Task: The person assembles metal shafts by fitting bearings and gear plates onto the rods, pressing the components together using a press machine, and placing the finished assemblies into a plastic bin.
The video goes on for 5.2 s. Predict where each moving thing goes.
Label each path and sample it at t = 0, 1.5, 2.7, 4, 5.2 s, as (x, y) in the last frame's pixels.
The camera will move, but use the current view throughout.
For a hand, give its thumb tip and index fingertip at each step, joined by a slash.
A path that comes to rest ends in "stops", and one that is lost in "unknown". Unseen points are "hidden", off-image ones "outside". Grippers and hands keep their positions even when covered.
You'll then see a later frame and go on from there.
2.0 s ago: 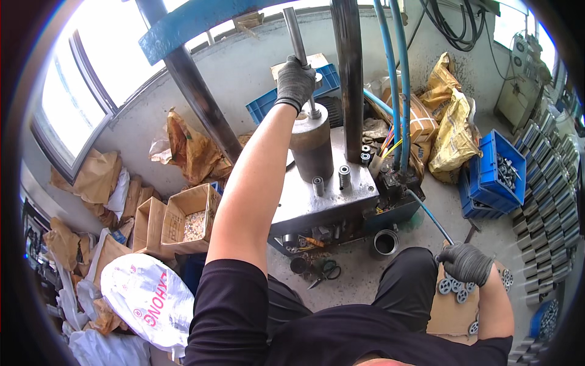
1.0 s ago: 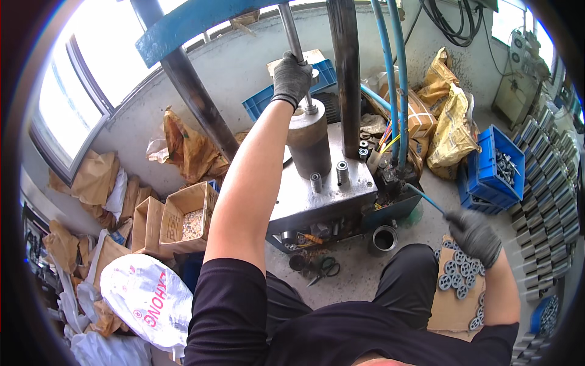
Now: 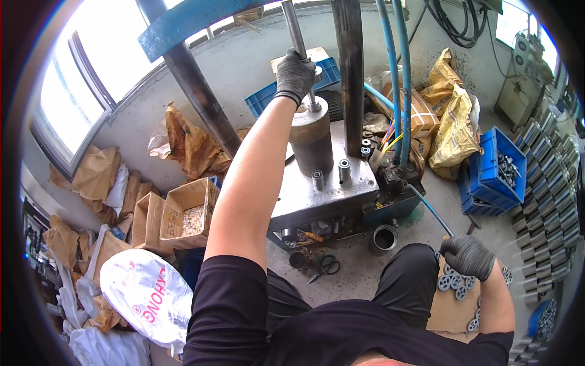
blue press lever with ball knob: (435, 214) (439, 197) (441, 168) (441, 198) (441, 198)
steel shaft assembly with gear and bearings: (306, 81) (305, 79) (303, 216) (398, 250) outside
long steel sleeve tube: (293, 27) (293, 28) (285, 187) (293, 183) (293, 183)
left hand: (313, 65)/(304, 61) (311, 65)/(303, 63) (311, 206)/(314, 201) (338, 232)/(341, 221) (331, 255)/(336, 250)
right hand: (446, 256)/(445, 252) (461, 199)/(460, 189) (445, 117)/(446, 118) (416, 255)/(385, 257) outside

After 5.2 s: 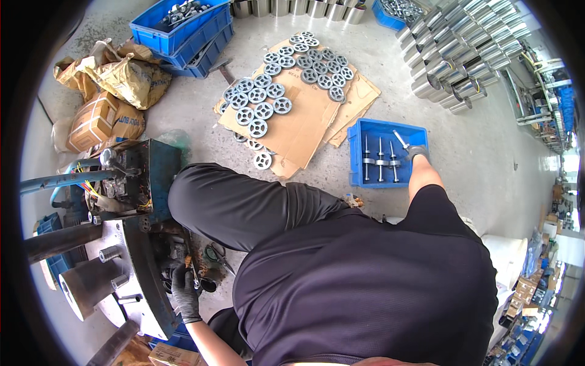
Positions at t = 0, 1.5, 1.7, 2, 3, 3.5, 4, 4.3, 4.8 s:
steel shaft rod: hidden hidden hidden (282, 318) (138, 307) (133, 294) (130, 266) (126, 272) (131, 263)
small steel bearing: hidden hidden hidden hidden (94, 229) (107, 249) (106, 256) (127, 279) (133, 272)
left hand: (189, 274)/(185, 266) (277, 311)/(276, 311) (278, 311)/(277, 309) (273, 316)/(272, 317) (129, 305)/(129, 299) (131, 290)/(136, 285) (140, 275)/(139, 266) (140, 273)/(135, 268) (146, 266)/(138, 270)
right hand: (405, 159)/(410, 155) (169, 202)/(168, 201) (166, 197)/(164, 195) (163, 208)/(158, 206) (109, 238)/(100, 235) (111, 244)/(105, 247) (102, 254)/(102, 256) (117, 279)/(119, 275) (128, 276)/(132, 277)

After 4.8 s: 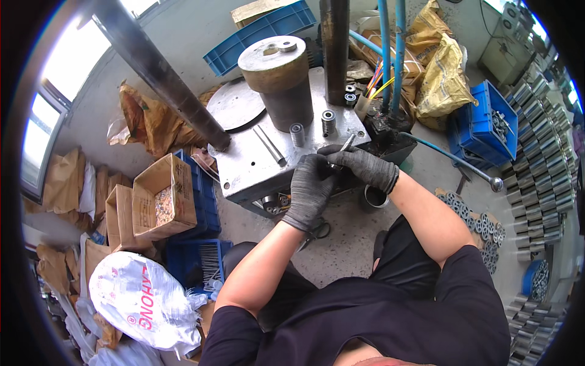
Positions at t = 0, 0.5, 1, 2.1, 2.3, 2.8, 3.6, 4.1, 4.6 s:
steel shaft rod: (336, 158) (404, 176) (448, 243) (451, 243) (452, 237) (444, 238) (449, 230) (428, 238) (413, 184)
round spoked gear plate: hidden hidden hidden hidden hidden hidden (447, 237) (444, 237) (422, 191)
left hand: (332, 175)/(324, 164) (354, 161)/(353, 138) (356, 163)/(361, 147) (334, 216)/(338, 208) (336, 217)/(341, 207) (334, 218)/(339, 207) (332, 218)/(335, 207) (334, 217)/(339, 206) (348, 211)/(352, 196)
right hand: (330, 158)/(319, 158) (398, 172)/(398, 174) (456, 232)/(448, 238) (454, 233)/(453, 235) (453, 229)/(451, 234) (437, 232)/(447, 234) (438, 237)/(441, 236) (437, 239)/(439, 236) (416, 199)/(413, 191)

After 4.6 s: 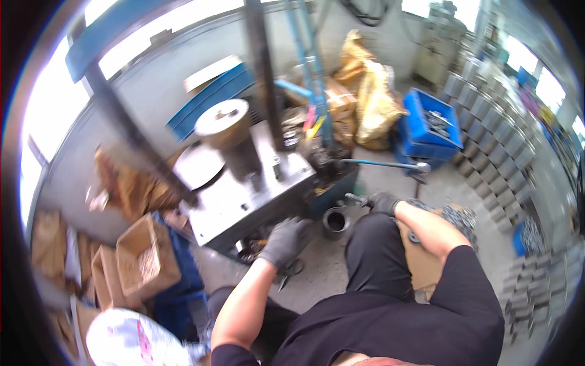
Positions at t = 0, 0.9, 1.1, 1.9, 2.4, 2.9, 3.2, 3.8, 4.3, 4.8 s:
blue press lever with ball knob: (382, 164) (377, 162) (380, 161) (373, 163) (371, 163) (371, 164) (371, 169) (375, 180) stops
long steel sleeve tube: (233, 196) (230, 195) (229, 192) (206, 172) (163, 92) (186, 58) (192, 65) (196, 61) (200, 59) (201, 58)
steel shaft rod: (365, 201) (274, 221) (270, 220) (238, 203) (193, 122) (206, 97) (210, 102) (212, 97) stops
small steel bearing: hidden (265, 215) (258, 212) (231, 195) (184, 112) (201, 83) (206, 88) (208, 86) stops
round spoked gear plate: (375, 204) (300, 234) (290, 230) (256, 215) (206, 130) (218, 111) (219, 109) stops
left hand: (309, 237)/(310, 223) (289, 221)/(292, 221) (281, 218)/(283, 220) (254, 204)/(251, 204) (202, 118)/(200, 117) (219, 95)/(214, 98) (224, 99)/(216, 97) (220, 95)/(219, 96) (221, 93)/(219, 93) (222, 92)/(221, 92)
right hand: (372, 213)/(367, 208) (390, 163)/(388, 148) (394, 168)/(388, 149) (387, 172)/(384, 161) (384, 174)/(382, 164) (384, 178)/(382, 166) (392, 188)/(385, 176) (400, 209)/(395, 202) (401, 204)/(398, 199) (398, 203)/(401, 199)

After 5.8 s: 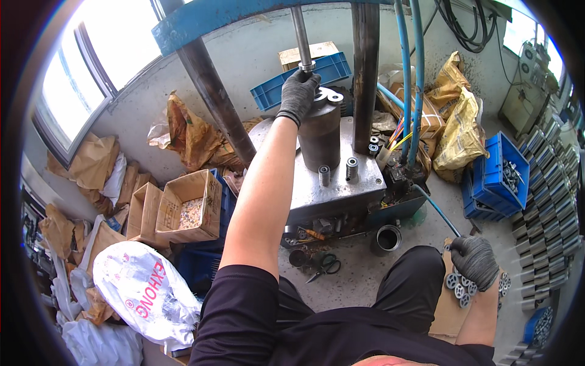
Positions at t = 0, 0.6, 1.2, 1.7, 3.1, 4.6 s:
blue press lever with ball knob: (441, 214) (447, 188) (442, 210) (441, 208) (441, 210) (450, 178)
long steel sleeve tube: (301, 34) (301, 38) (302, 39) (302, 41) (303, 50) (304, 52)
small steel bearing: (307, 65) (307, 69) (308, 70) (308, 71) (309, 77) (310, 78)
left hand: (319, 76)/(316, 75) (319, 79)/(310, 71) (317, 80)/(307, 66) (319, 79)/(308, 67) (310, 79)/(314, 76) (311, 80)/(316, 75)
right hand: (455, 254)/(455, 248) (477, 174)/(474, 166) (459, 248)/(455, 239) (457, 245)/(453, 236) (455, 249)/(453, 242) (480, 144)/(480, 138)

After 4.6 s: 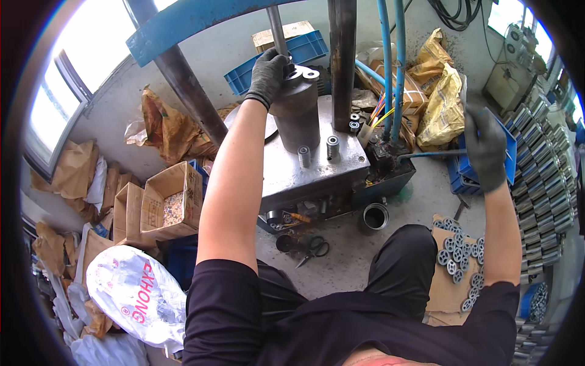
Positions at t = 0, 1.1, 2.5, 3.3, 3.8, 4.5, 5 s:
blue press lever with ball knob: (436, 153) (427, 133) (441, 178) stops
long steel sleeve tube: (277, 30) (277, 31) (277, 31) (275, 30) (275, 33) (212, 50) (224, 34)
steel shaft rod: (286, 66) (286, 69) (286, 69) (285, 71) (284, 73) (267, 62) (277, 58)
small steel bearing: (284, 57) (284, 60) (284, 60) (284, 61) (283, 63) (251, 56) (258, 47)
round spoked gear plate: (290, 73) (287, 76) (287, 76) (286, 75) (284, 79) (273, 61) (279, 54)
small steel bearing: hidden hidden (319, 181) (339, 157) (326, 88) (301, 75) (303, 73)
left hand: (285, 59)/(291, 54) (273, 105)/(268, 98) (319, 176)/(320, 164) (277, 54)/(275, 58) (291, 66)/(283, 58) (266, 48)/(246, 46) (273, 42)/(256, 42)
right hand: (468, 118)/(468, 111) (441, 70)/(444, 68) (324, 189)/(323, 171) (334, 161)/(336, 152) (324, 94)/(324, 86) (299, 77)/(301, 69) (295, 80)/(301, 65)

